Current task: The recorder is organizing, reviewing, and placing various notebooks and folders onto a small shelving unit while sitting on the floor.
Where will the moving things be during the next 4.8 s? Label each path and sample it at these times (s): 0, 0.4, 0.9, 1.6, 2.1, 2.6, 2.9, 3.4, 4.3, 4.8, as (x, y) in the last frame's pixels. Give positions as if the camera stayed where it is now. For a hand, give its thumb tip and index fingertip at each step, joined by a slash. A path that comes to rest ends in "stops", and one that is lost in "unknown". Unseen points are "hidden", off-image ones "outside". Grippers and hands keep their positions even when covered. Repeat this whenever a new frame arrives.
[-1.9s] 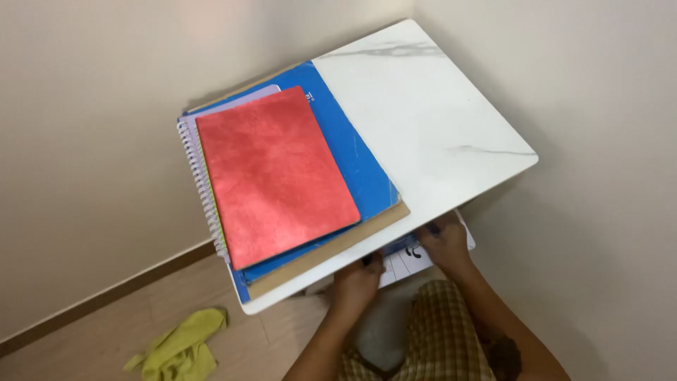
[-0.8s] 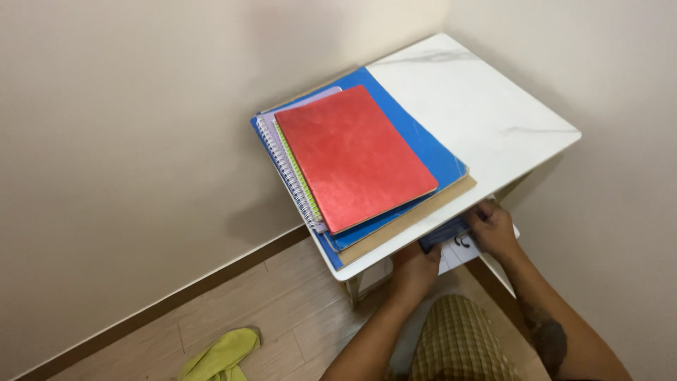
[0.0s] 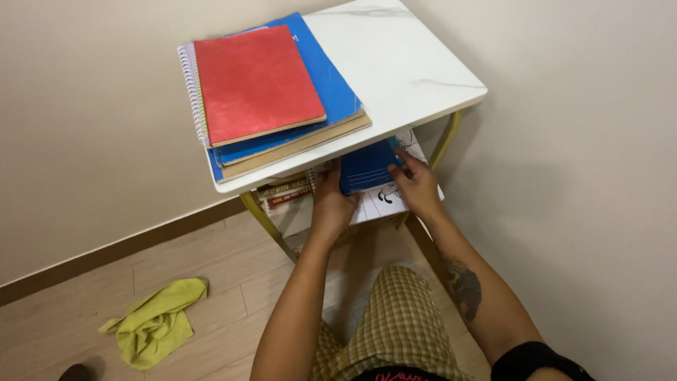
small dark blue notebook: (367, 166) (373, 161) (366, 156) (279, 250) stops
red notebook: (258, 85) (258, 85) (258, 85) (258, 85) (218, 118) (293, 215) (309, 249) (314, 280) (311, 290) (353, 232)
left hand: (359, 193)/(340, 154) (364, 183)/(348, 155) (358, 174)/(337, 147) (196, 154)/(176, 136) (205, 158)/(186, 155) (291, 269)/(270, 240) (306, 301)/(294, 277) (309, 328)/(302, 303) (303, 330)/(303, 309) (336, 304)/(305, 268)
right hand: (390, 168)/(395, 148) (381, 172)/(397, 144) (379, 175)/(390, 148) (296, 132)/(303, 92) (281, 126)/(286, 115) (348, 243)/(350, 211) (359, 279)/(358, 250) (364, 311)/(362, 278) (362, 318)/(362, 284) (404, 253)/(397, 238)

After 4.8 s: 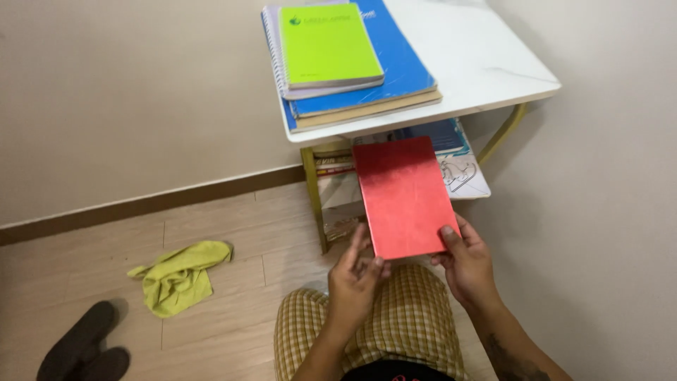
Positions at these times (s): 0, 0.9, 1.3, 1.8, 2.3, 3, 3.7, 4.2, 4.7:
red notebook: (405, 197) (434, 141) (428, 144) (452, 156) stops
green spiral notebook: (329, 44) (329, 44) (329, 44) (329, 44) (319, 63) (350, 139) (375, 224) (387, 219) (383, 218)
left hand: (380, 259)/(352, 224) (429, 184)/(416, 156) (425, 196)/(428, 182) (293, 89)/(278, 66) (314, 104)/(302, 83) (329, 175)/(303, 153) (363, 260)/(356, 240) (373, 250)/(368, 232) (368, 234)/(365, 221)
right hand: (448, 228)/(440, 215) (471, 157)/(470, 142) (462, 151)/(462, 141) (426, 130)/(421, 117) (359, 83)/(366, 76) (379, 184)/(383, 163) (398, 252)/(399, 227) (406, 247)/(407, 228) (402, 235)/(406, 218)

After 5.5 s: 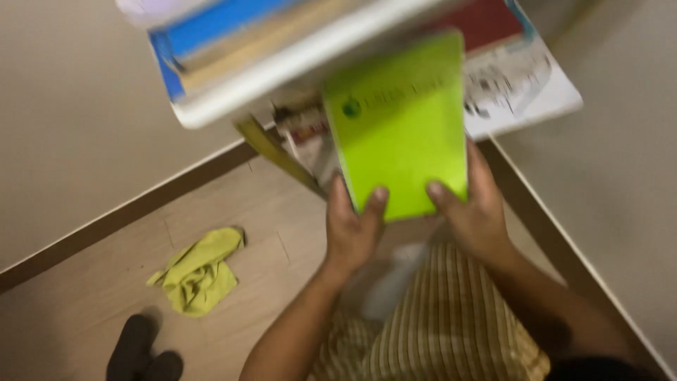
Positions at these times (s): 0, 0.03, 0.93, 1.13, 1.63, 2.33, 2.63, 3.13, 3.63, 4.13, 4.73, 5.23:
green spiral notebook: (400, 129) (403, 130) (583, 344) (575, 362) (568, 356) (487, 12) (486, 52) stops
purple spiral notebook: (153, 8) (153, 8) (153, 8) (153, 8) (153, 8) (153, 8) outside outside (349, 102) (409, 159) (415, 198) (377, 238)
left hand: (382, 187)/(372, 169) (384, 188)/(374, 170) (411, 232)/(384, 190) (418, 226)/(373, 174) (411, 177)/(366, 129) (375, 98)/(380, 69) outside outside (322, 216)/(310, 182) (401, 251)/(378, 213) (402, 268)/(387, 242) (379, 238)/(389, 220)
right hand: (431, 180)/(449, 128) (431, 180)/(451, 126) (513, 238)/(496, 184) (507, 231)/(495, 177) (493, 186)/(494, 129) (464, 19)/outside (465, 23)/outside (456, 46)/(444, 31) (458, 148)/(427, 89) (471, 233)/(483, 169) (470, 266)/(487, 215) (396, 367)/(424, 316)

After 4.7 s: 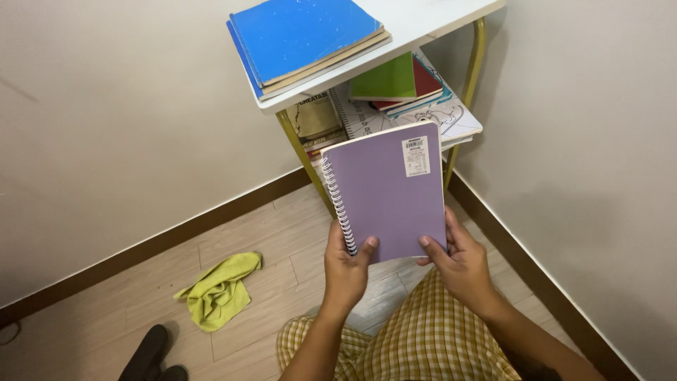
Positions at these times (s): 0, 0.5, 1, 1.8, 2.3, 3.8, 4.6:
purple spiral notebook: (385, 194) (362, 232) (354, 239) (350, 232) (360, 243) (384, 75) (384, 75)
left hand: (374, 235)/(363, 217) (364, 237)/(373, 229) (319, 244)/(346, 223) (332, 248)/(337, 234) (346, 266)/(354, 248) (286, 112)/(285, 109) (301, 80)/(268, 73)
right hand: (426, 238)/(435, 202) (369, 308)/(384, 252) (366, 316)/(359, 268) (426, 261)/(414, 237) (381, 298)/(373, 272) (417, 95)/(413, 93) (366, 37)/(378, 23)

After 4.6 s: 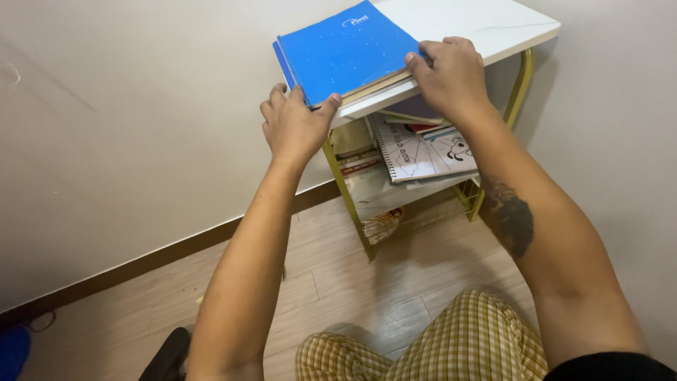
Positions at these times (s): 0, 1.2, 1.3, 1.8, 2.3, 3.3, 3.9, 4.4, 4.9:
large blue Pixel notebook: (349, 53) (395, 194) (399, 204) (403, 218) (405, 223) (365, 285) (382, 275) (379, 288) (371, 290)
left hand: (338, 100)/(305, 91) (366, 253)/(364, 234) (368, 262)/(365, 241) (366, 268)/(370, 253) (358, 266)/(368, 262) (361, 258)/(367, 228) (368, 246)/(398, 223) (368, 266)/(406, 246) (384, 284)/(413, 281)
right hand: (407, 59)/(421, 45) (462, 241)/(457, 221) (464, 253)/(458, 234) (472, 267)/(462, 249) (479, 271)/(464, 255) (430, 359)/(413, 333) (388, 378)/(387, 334) (409, 327)/(424, 273) outside/(398, 324)

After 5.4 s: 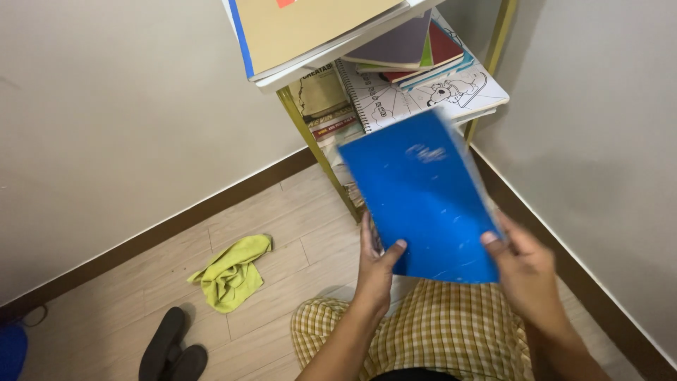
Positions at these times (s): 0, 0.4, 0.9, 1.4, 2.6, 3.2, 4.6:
large blue Pixel notebook: (423, 201) (436, 170) (400, 70) (399, 38) (402, 26) stops
tan columnar book: (312, 23) (312, 23) (312, 23) (312, 23) (307, 28) (303, 43) (381, 172)
left hand: (404, 237)/(365, 208) (383, 214)/(380, 197) (361, 124)/(339, 98) (335, 108)/(333, 94) (248, 100)/(260, 121) (272, 132)/(272, 114) (359, 254)/(363, 242)
right hand: (487, 239)/(480, 222) (509, 210)/(500, 192) (451, 93)/(456, 63) (431, 43)/(431, 40) (414, 29)/(409, 46) (405, 68)/(392, 66) (449, 228)/(441, 211)

